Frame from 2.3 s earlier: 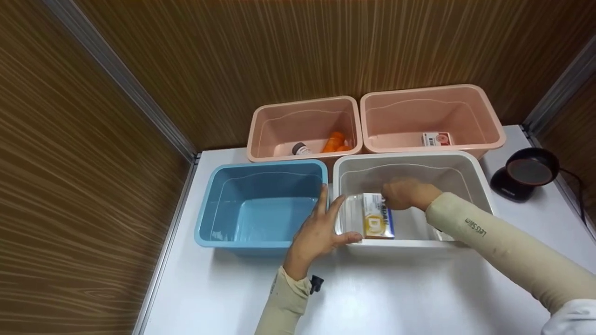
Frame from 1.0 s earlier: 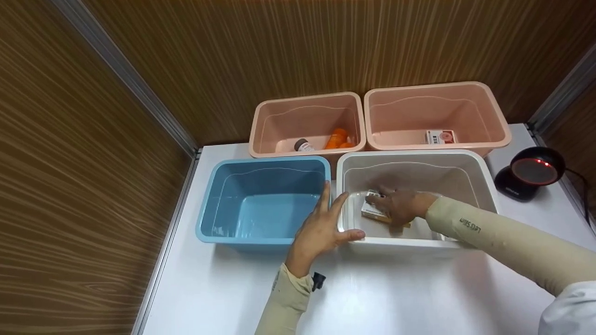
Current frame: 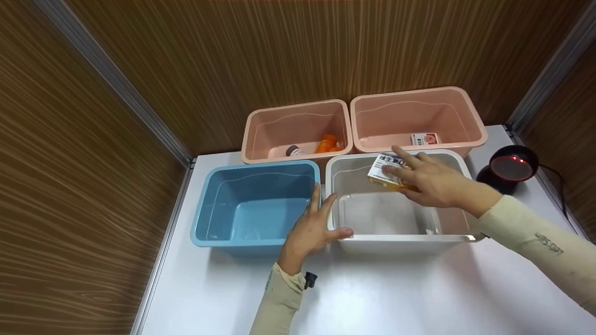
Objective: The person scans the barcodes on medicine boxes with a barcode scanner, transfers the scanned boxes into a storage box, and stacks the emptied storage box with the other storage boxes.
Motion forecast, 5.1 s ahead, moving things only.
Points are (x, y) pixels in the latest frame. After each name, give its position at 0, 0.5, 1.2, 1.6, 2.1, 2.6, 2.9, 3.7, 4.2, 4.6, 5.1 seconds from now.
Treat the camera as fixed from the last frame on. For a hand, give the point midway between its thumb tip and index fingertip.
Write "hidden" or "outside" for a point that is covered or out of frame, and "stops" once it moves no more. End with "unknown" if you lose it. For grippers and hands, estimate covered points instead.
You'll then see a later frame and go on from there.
blue, white and yellow medicine box: (393, 174) (425, 163) (436, 172) (440, 164) (467, 166) (511, 172) (509, 192) (507, 200) (507, 201) (508, 181) (490, 136)
right hand: (395, 178) (428, 167) (451, 171) (442, 169) (464, 173) (505, 174) (505, 191) (500, 199) (499, 201) (508, 179) (495, 135)

